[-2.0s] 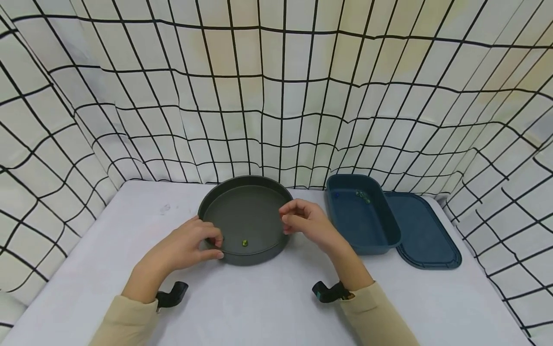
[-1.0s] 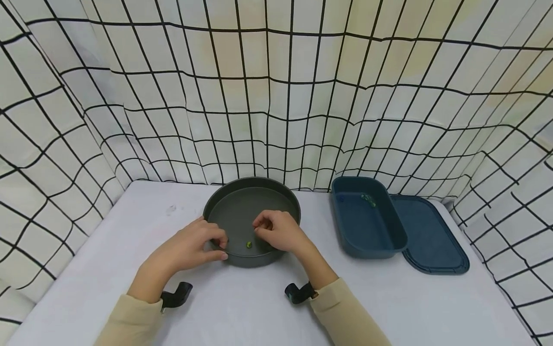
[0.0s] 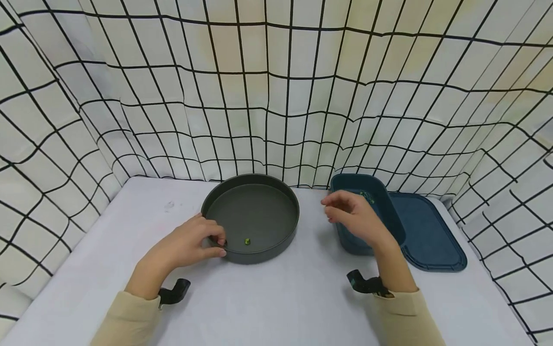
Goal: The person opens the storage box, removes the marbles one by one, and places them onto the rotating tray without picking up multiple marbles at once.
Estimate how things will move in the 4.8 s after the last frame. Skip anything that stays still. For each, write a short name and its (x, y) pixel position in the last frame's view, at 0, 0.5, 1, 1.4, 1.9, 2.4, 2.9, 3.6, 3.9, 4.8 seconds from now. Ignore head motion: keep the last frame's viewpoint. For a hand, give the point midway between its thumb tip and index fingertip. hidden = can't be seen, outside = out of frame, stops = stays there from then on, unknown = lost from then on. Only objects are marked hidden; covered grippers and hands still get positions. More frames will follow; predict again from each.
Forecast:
right hand: (313, 206) (332, 205) (336, 210) (339, 215) (338, 224) (334, 228) (335, 232) (338, 236) (337, 227) (322, 212)

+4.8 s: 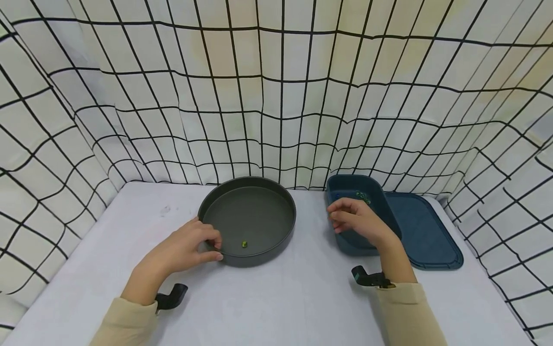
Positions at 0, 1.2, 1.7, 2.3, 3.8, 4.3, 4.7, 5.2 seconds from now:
green marble: hidden (265, 215) (256, 228) (247, 241) (232, 248) stops
right hand: (318, 213) (255, 213) (243, 224) (242, 232) (332, 217) (329, 224) (329, 226) (330, 230)

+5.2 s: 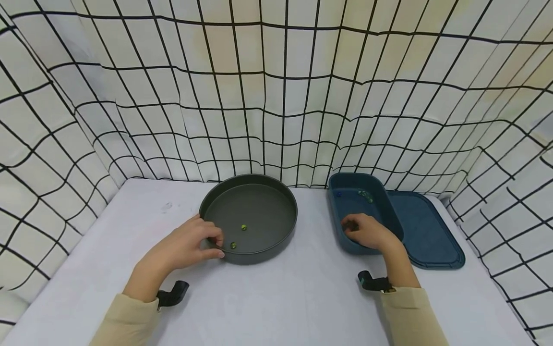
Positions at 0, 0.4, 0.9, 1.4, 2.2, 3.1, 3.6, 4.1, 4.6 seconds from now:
green marble: hidden hidden hidden hidden hidden hidden (292, 205) (271, 199) hidden
right hand: (332, 228) (332, 232) (334, 234) (334, 231) (330, 214) (309, 211) (286, 202) (265, 197) (257, 212)

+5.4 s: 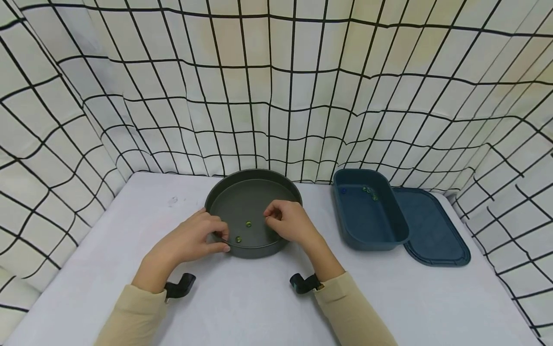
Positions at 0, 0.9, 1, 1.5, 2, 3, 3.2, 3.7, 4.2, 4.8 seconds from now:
right hand: (257, 218) (262, 207) (273, 196) (331, 169) (335, 184) (332, 193) (332, 189) (329, 181) (309, 177) (266, 188)

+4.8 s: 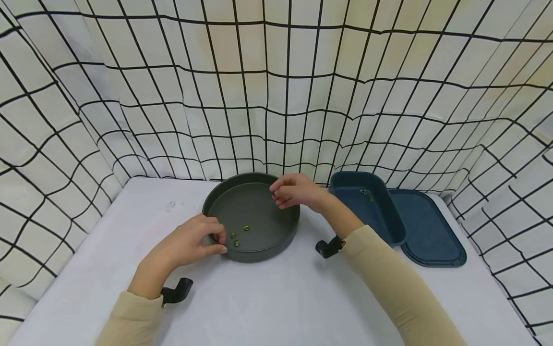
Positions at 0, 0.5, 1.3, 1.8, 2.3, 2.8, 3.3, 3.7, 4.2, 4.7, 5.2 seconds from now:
right hand: (264, 192) (255, 208) (255, 221) (253, 222) (267, 200) (344, 186) (348, 192) (353, 202) (361, 233) (342, 235) (339, 235)

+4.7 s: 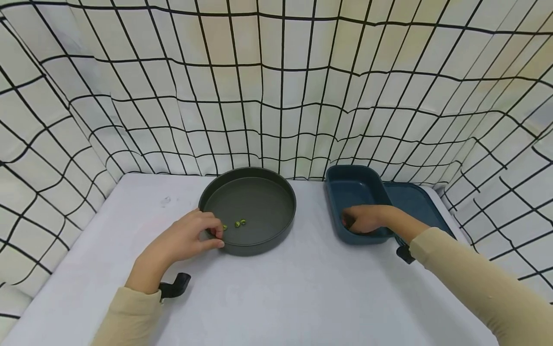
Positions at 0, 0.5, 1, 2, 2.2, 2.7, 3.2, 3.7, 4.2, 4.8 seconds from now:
right hand: (337, 228) (335, 229) (341, 229) (323, 191) (313, 191) (280, 199) (259, 199) (246, 195) (242, 203) (249, 194)

